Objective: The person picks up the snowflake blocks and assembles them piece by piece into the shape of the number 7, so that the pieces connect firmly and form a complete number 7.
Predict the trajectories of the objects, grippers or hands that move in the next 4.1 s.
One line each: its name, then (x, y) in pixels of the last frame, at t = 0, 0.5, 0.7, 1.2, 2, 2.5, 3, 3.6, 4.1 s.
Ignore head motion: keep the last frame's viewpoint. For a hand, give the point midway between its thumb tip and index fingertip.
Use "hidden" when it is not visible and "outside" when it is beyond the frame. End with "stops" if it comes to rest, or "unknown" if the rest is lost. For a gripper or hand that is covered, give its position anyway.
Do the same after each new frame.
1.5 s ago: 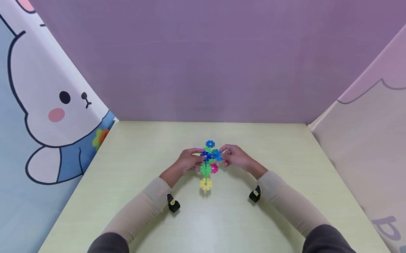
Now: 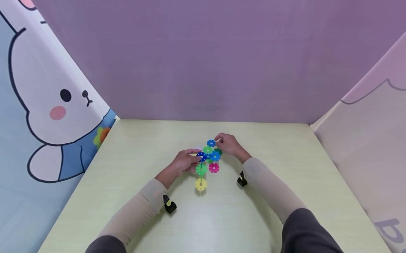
blue snowflake block: (211, 143) (212, 141) (212, 141) (215, 142) (221, 141) (223, 147) (223, 151) stops
right hand: (213, 142) (212, 140) (211, 141) (214, 142) (220, 144) (221, 150) (223, 155) stops

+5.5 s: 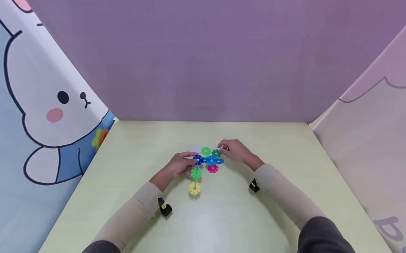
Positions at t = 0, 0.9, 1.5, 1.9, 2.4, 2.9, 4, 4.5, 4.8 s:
blue snowflake block: (219, 161) (220, 161) (219, 160) (217, 158) (216, 157) (216, 155) (217, 152) stops
dark green snowflake block: (216, 153) (217, 153) (221, 154) (222, 155) (224, 155) (224, 155) (225, 152) stops
right hand: (217, 150) (217, 153) (221, 153) (221, 153) (223, 154) (224, 153) (225, 151) stops

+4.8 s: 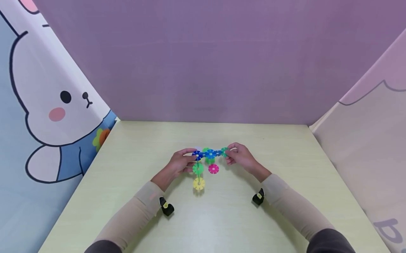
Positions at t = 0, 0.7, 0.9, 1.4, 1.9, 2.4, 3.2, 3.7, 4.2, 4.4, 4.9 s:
multicolored snowflake block assembly: (199, 159) (198, 157) (196, 155) (200, 151) (188, 151) (184, 151) (173, 152) (173, 153) (173, 154) (174, 154) (177, 156)
blue snowflake block: (218, 153) (217, 150) (215, 149) (214, 151) (211, 153) (208, 154) (198, 154) (197, 155) (197, 157) (199, 157) (201, 157)
dark green snowflake block: (225, 152) (223, 149) (221, 149) (220, 151) (216, 153) (214, 154) (203, 155) (203, 156) (203, 157) (204, 157) (206, 157)
pink snowflake block: (214, 169) (214, 169) (214, 169) (214, 169) (214, 169) (214, 169) (211, 171) (212, 170) (216, 164) (216, 160) (216, 158)
left hand: (196, 154) (195, 151) (193, 148) (203, 148) (217, 153) (212, 156) (201, 156) (200, 157) (201, 158) (202, 159) (204, 159)
right hand: (225, 151) (223, 148) (223, 148) (221, 151) (218, 152) (216, 153) (211, 170) (211, 171) (215, 166) (216, 163) (214, 161)

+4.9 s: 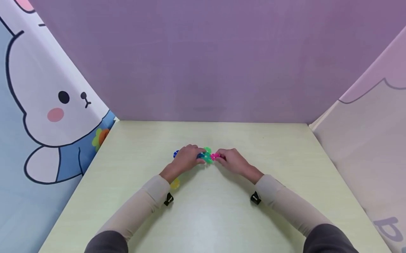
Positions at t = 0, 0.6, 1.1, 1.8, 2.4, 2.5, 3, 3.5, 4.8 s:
multicolored snowflake block assembly: (176, 155) (176, 154) (176, 156) (172, 153) (167, 154) stops
blue snowflake block: (200, 156) (201, 155) (200, 156) (197, 155) (192, 156) stops
dark green snowflake block: (206, 156) (206, 156) (205, 157) (202, 156) (197, 157) stops
pink snowflake block: (216, 156) (214, 155) (213, 155) (210, 154) (204, 157) stops
left hand: (204, 158) (204, 157) (204, 158) (202, 157) (197, 158) stops

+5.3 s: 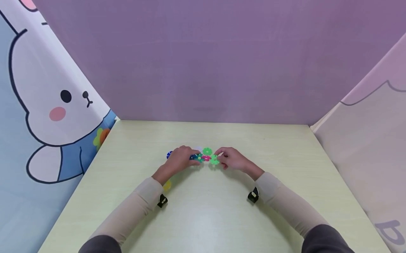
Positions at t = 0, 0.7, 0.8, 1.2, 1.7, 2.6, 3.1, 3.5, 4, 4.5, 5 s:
multicolored snowflake block assembly: (169, 155) (170, 153) (170, 153) (169, 153) (171, 151) (165, 153) (159, 153) stops
pink snowflake block: (206, 158) (206, 158) (206, 158) (205, 157) (204, 154) (199, 157) (194, 157) stops
light green snowflake block: (214, 160) (213, 160) (213, 160) (212, 159) (212, 157) (206, 158) (201, 159) stops
right hand: (215, 157) (213, 158) (213, 158) (212, 157) (212, 154) (211, 153) (209, 149) (207, 150) (207, 150) (209, 150) (211, 151)

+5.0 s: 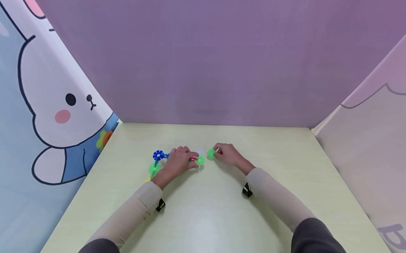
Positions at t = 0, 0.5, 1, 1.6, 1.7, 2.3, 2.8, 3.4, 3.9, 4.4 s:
multicolored snowflake block assembly: (159, 156) (159, 156) (159, 157) (160, 156) (160, 155) (157, 155) (152, 158) (144, 159) (137, 161) (138, 161)
pink snowflake block: (193, 159) (194, 158) (193, 157) (195, 156) (195, 156) (192, 157) (187, 159) (179, 160) (172, 161) (173, 161)
light green snowflake block: (200, 161) (200, 161) (200, 159) (201, 157) (201, 157) (198, 158) (193, 160) (186, 162) (179, 162) (180, 161)
light green snowflake block: (211, 154) (211, 157) (209, 158) (208, 156) (208, 156) (205, 157) (201, 160) (193, 162) (187, 162) (188, 161)
left hand: (197, 162) (198, 161) (197, 159) (199, 158) (199, 157) (196, 159) (191, 161) (183, 162) (176, 163) (177, 162)
right hand: (212, 153) (211, 159) (210, 160) (208, 158) (207, 158) (205, 160) (206, 160) (203, 158) (200, 160) (200, 161)

